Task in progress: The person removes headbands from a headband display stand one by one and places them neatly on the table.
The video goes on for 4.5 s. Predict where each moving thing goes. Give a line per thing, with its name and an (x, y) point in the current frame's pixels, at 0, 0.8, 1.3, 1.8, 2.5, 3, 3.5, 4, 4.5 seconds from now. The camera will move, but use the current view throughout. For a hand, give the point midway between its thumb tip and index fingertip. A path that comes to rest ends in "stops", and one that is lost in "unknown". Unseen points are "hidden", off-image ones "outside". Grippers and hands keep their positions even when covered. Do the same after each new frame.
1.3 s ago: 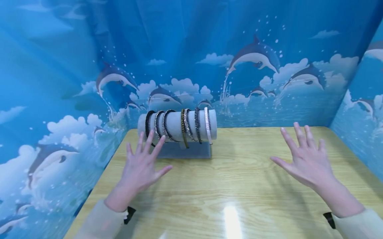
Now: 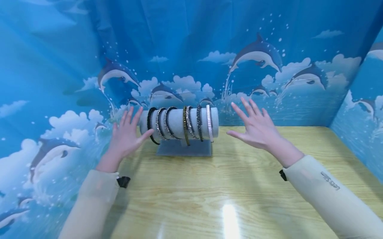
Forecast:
pale pink headband: (209, 122) (209, 122) (209, 121) (209, 121) (209, 121) (209, 122) (211, 121) (214, 121) (220, 121)
right hand: (229, 117) (210, 112) (206, 115) (204, 117) (206, 119) (205, 121) (207, 116) (210, 118) (216, 120)

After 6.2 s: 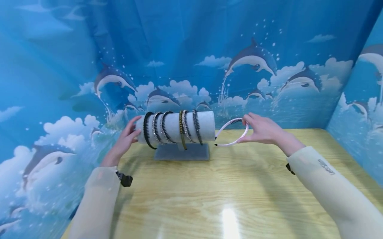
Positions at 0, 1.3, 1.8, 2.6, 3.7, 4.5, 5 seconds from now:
pale pink headband: (232, 131) (252, 159) (251, 158) (249, 159) (240, 155) (237, 155) (236, 155)
right hand: (241, 135) (253, 155) (254, 155) (257, 151) (244, 145) (239, 144) (238, 137)

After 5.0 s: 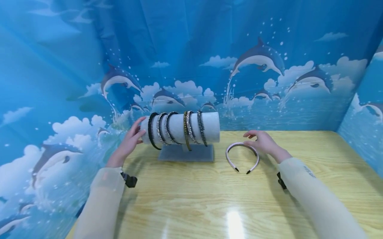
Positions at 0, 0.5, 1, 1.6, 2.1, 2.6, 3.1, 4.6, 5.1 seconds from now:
dark beaded headband: (201, 127) (201, 127) (201, 127) (201, 126) (200, 125) (201, 126) (202, 126) (216, 125) (223, 125)
right hand: (244, 139) (224, 119) (204, 114) unknown

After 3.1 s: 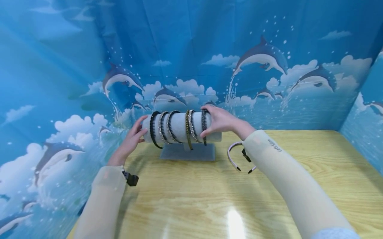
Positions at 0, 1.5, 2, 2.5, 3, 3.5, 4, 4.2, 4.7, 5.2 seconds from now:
dark beaded headband: (204, 125) (218, 124) (225, 124) (230, 127) (244, 124) (259, 126) (274, 138) (278, 144) (279, 151) (282, 153)
right hand: (200, 121) (214, 118) (221, 119) (228, 120) (244, 116) (258, 117) (270, 126) (273, 130) (271, 139) (270, 145)

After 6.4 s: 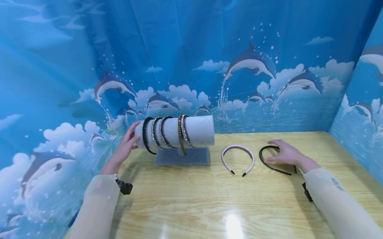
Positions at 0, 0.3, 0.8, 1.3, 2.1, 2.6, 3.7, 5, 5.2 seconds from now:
right hand: (266, 151) (276, 148) (280, 150) (282, 152) (272, 136) (245, 121) (185, 124) (181, 126) (181, 126)

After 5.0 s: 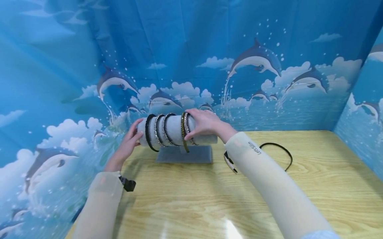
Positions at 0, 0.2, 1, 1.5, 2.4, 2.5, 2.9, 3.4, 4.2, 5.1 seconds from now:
silver rhinestone headband: (187, 127) (188, 127) (191, 127) (198, 126) (212, 126) (214, 126) (218, 127) (225, 128) (258, 135) (303, 147)
right hand: (184, 123) (184, 123) (187, 125) (193, 123) (208, 122) (209, 121) (214, 122) (224, 125) (258, 129) (296, 138)

